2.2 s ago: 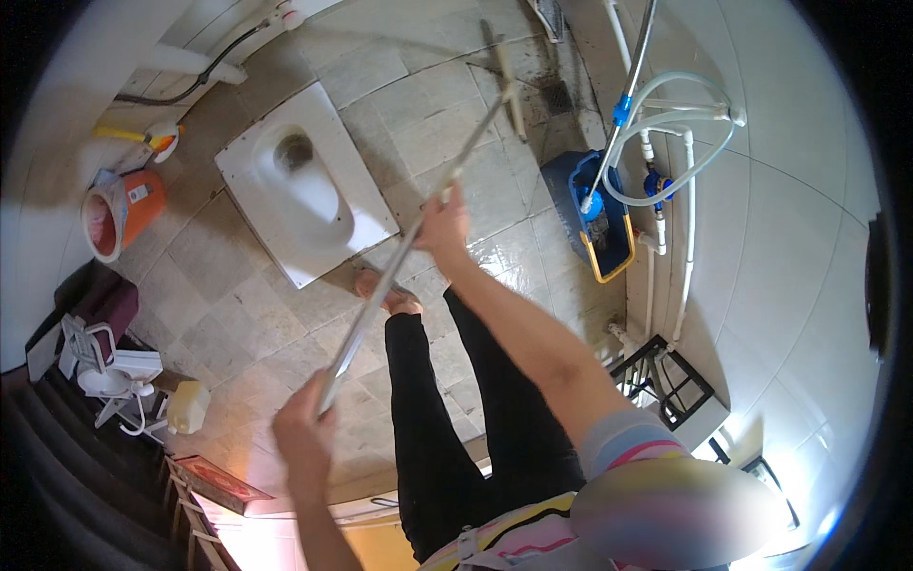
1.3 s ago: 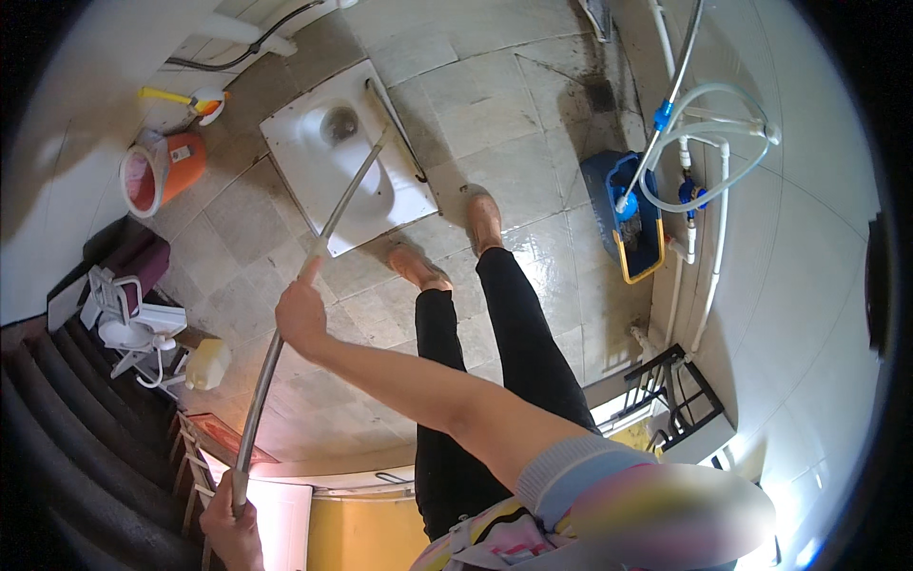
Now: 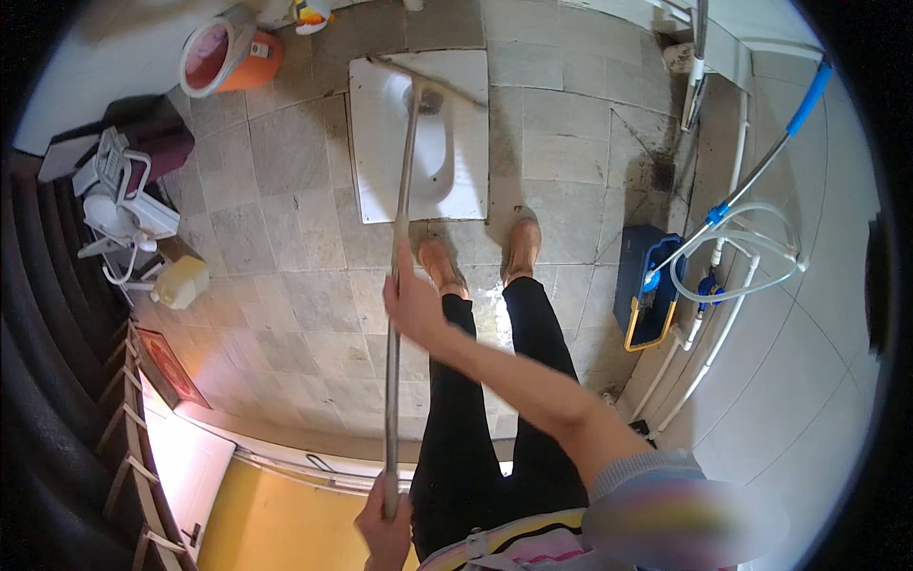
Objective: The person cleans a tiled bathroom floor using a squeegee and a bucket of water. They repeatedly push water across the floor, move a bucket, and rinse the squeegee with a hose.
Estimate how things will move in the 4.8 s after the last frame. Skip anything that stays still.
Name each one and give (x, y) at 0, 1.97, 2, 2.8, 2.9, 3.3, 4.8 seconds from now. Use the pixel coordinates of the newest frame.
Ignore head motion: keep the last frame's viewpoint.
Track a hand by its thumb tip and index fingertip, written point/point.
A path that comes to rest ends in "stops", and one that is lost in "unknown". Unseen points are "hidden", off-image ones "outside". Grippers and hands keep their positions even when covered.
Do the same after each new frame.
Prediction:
long-handled floor squeegee: (401, 228) (452, 180) (450, 183) (537, 226) (560, 242) (535, 197) (622, 242)
left hand: (407, 496)/(384, 475) (442, 454)/(433, 436) (441, 453)/(432, 435) (414, 438)/(408, 421) (423, 432)/(418, 414) (419, 425)/(414, 405) (568, 309)/(557, 290)
right hand: (388, 282)/(413, 236) (510, 218)/(491, 192) (505, 219)/(487, 193) (595, 287)/(583, 260) (616, 315)/(611, 289) (586, 240)/(572, 216) (613, 227)/(614, 230)

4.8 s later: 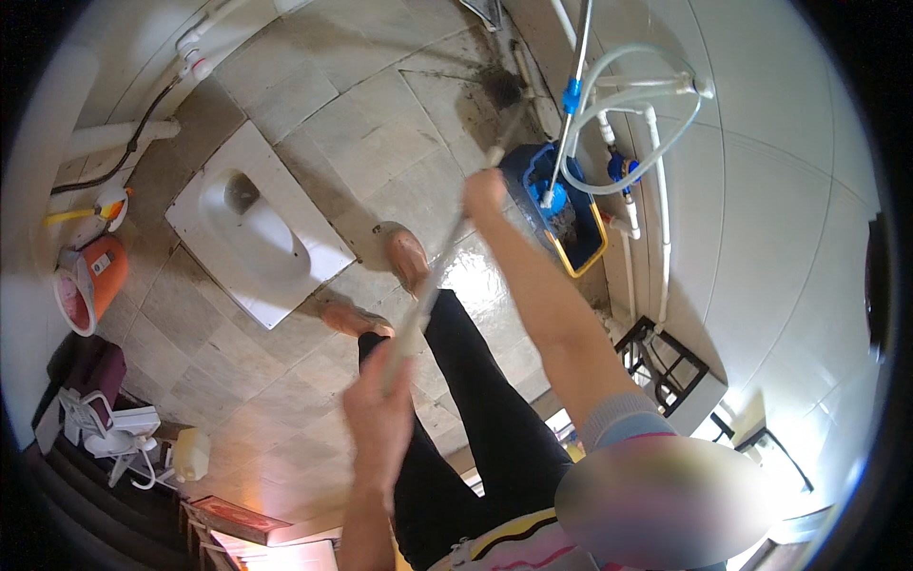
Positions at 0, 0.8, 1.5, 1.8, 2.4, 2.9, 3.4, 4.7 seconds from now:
long-handled floor squeegee: (468, 214) (420, 229) (338, 306) (357, 308) (228, 317) (249, 276) (228, 327) (243, 278)
left hand: (408, 361)/(393, 344) (261, 460)/(243, 441) (206, 543)/(194, 525) (226, 521)/(209, 503) outside/(207, 564) (278, 483)/(275, 472) (383, 526)/(379, 514) (379, 500)/(378, 482)
right hand: (471, 186)/(475, 187) (374, 250)/(375, 255) (305, 325)/(317, 313) (325, 338)/(336, 341) (222, 340)/(232, 317) (259, 232)/(270, 207) (255, 356)/(250, 315) (270, 280)/(272, 251)

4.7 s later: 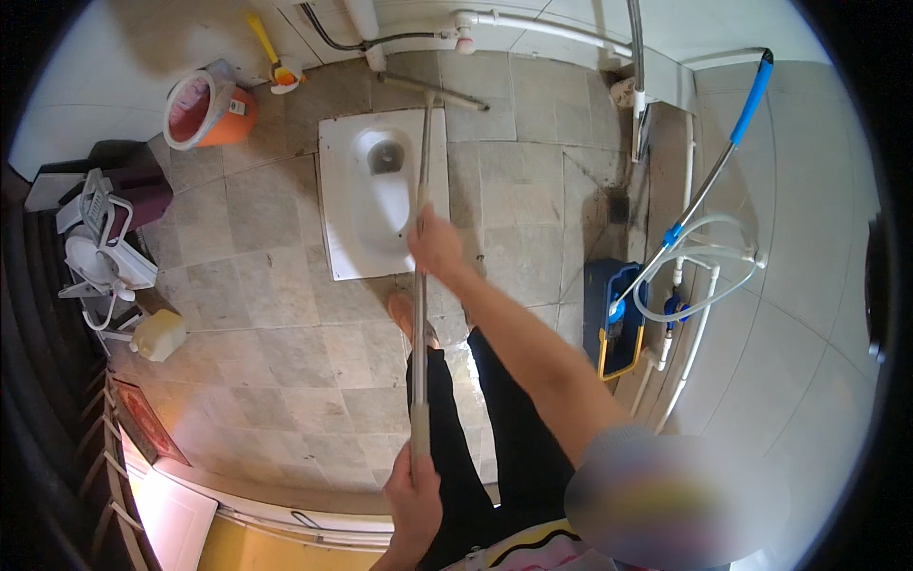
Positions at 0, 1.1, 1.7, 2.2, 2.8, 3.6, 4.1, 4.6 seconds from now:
long-handled floor squeegee: (422, 207) (413, 272) (454, 266) (480, 342) (543, 287) (570, 262) (555, 228) (559, 226)
translucent water hose: (696, 308) (696, 308) (696, 308) (696, 308) (696, 308) (697, 324) (626, 371) (623, 376)
left hand: (427, 457)/(424, 444) (475, 502)/(461, 490) (484, 471)/(478, 462) (499, 497)/(494, 484) (566, 432)/(558, 419) (615, 380)/(595, 357) (586, 314)/(582, 322) (592, 316)/(589, 324)
right hand: (414, 230)/(427, 211) (423, 303)/(431, 268) (448, 282)/(453, 252) (541, 343)/(545, 330) (760, 210)/(761, 204) (731, 291)/(722, 277) (612, 400)/(613, 391) (746, 240)/(758, 247)

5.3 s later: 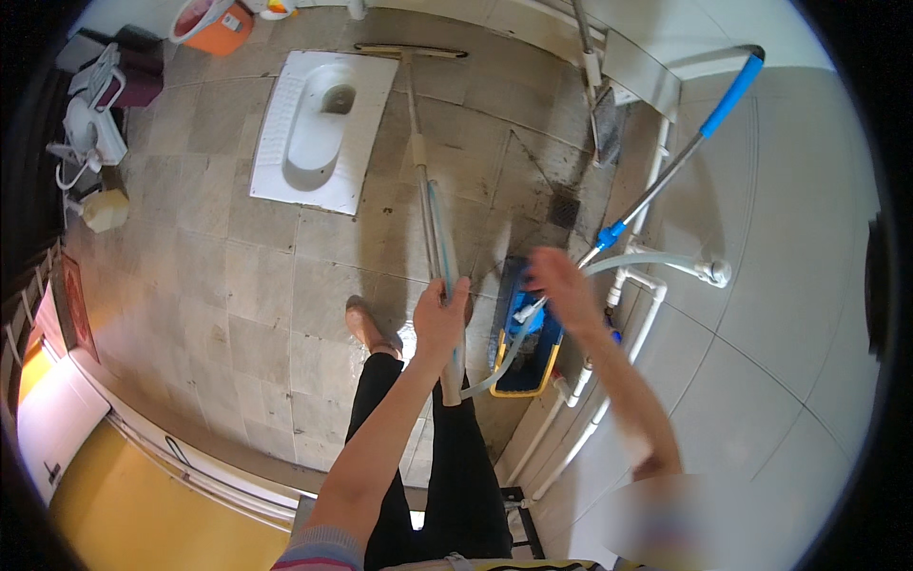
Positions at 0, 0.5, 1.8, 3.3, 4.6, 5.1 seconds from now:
long-handled floor squeegee: (418, 151) (352, 164) (253, 275) (322, 268) (311, 276) (308, 278)
translucent water hose: (499, 371) (413, 336) (408, 282) (382, 257) (381, 259) (372, 262)
left hand: (464, 282)/(455, 296) (368, 291)/(350, 268) (305, 404)/(286, 390) (333, 420)/(317, 398) stops
right hand: (539, 260)/(533, 256) (437, 202)/(439, 213) (315, 178)/(327, 179) (349, 53)/(351, 73) (336, 93)/(339, 104) (315, 109)/(316, 121)

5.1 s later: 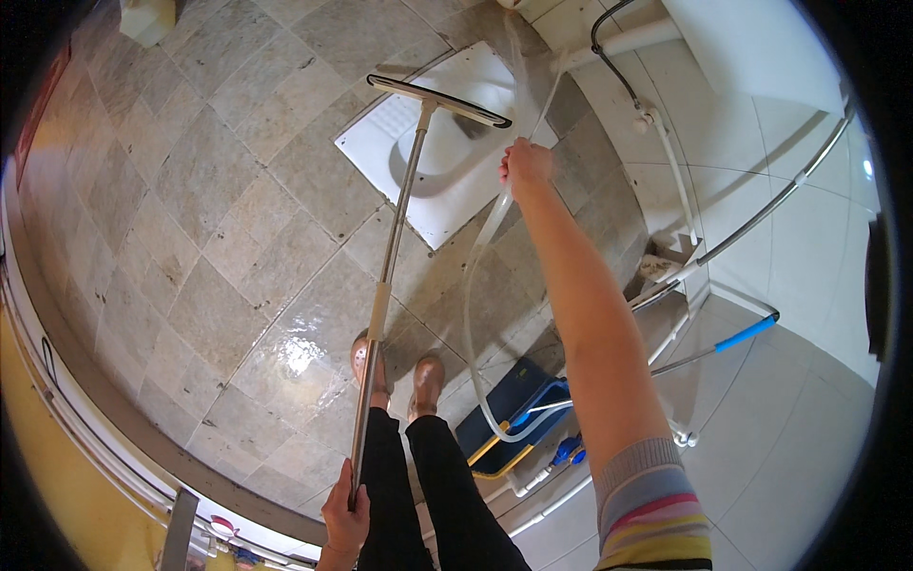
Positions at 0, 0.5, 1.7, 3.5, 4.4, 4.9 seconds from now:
long-handled floor squeegee: (381, 304) (379, 308) (407, 311) (398, 307) (406, 307) (415, 310)
translucent water hose: (468, 328) (452, 327) (463, 335) (470, 334) (475, 338) (470, 351)
left hand: (360, 489)/(344, 462) (361, 490)/(343, 463) (371, 490)/(358, 463) (367, 487)/(353, 460) (370, 486)/(356, 457) (377, 487)/(364, 459)
right hand: (519, 140)/(511, 153) (493, 133)/(487, 145) (519, 150)/(508, 160) (512, 132)/(500, 148) (519, 127)/(508, 141) (534, 187)/(522, 201)

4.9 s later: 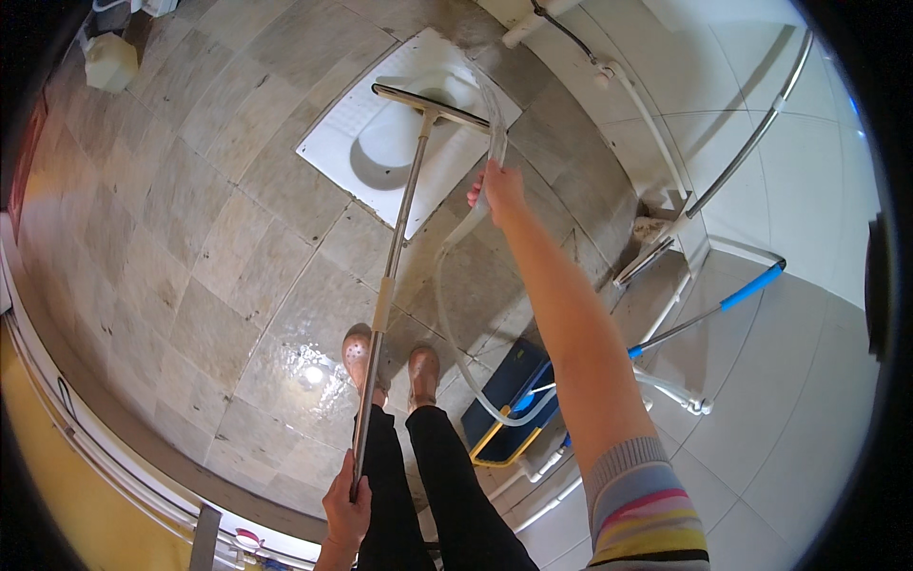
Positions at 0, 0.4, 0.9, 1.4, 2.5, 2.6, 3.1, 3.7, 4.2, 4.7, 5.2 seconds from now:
long-handled floor squeegee: (384, 300) (406, 302) (425, 280) (442, 291) (437, 299) (438, 300) (440, 301) (441, 300) (451, 306) (448, 311) (427, 306)
translucent water hose: (448, 335) (461, 344) (467, 353) (490, 349) (490, 348) (489, 349) (481, 341) (489, 349) (488, 356) stops
left hand: (363, 480)/(346, 452) (377, 477)/(363, 449) (410, 456)/(401, 428) (399, 474)/(386, 442) (398, 479)/(387, 449) (398, 480)/(386, 449) (398, 484)/(385, 452) (393, 482)/(383, 450) (395, 480)/(387, 450) (393, 481)/(387, 451) (382, 478)/(373, 450)
right hand: (490, 159)/(480, 176) (511, 202)/(500, 220) (544, 211)/(531, 222) (595, 203)/(577, 211) (598, 179)/(585, 187) (605, 187)/(593, 191) (611, 214)/(599, 215) (633, 262)/(627, 257) (650, 297)/(643, 294) (625, 292)/(617, 289) (631, 292)/(624, 291)

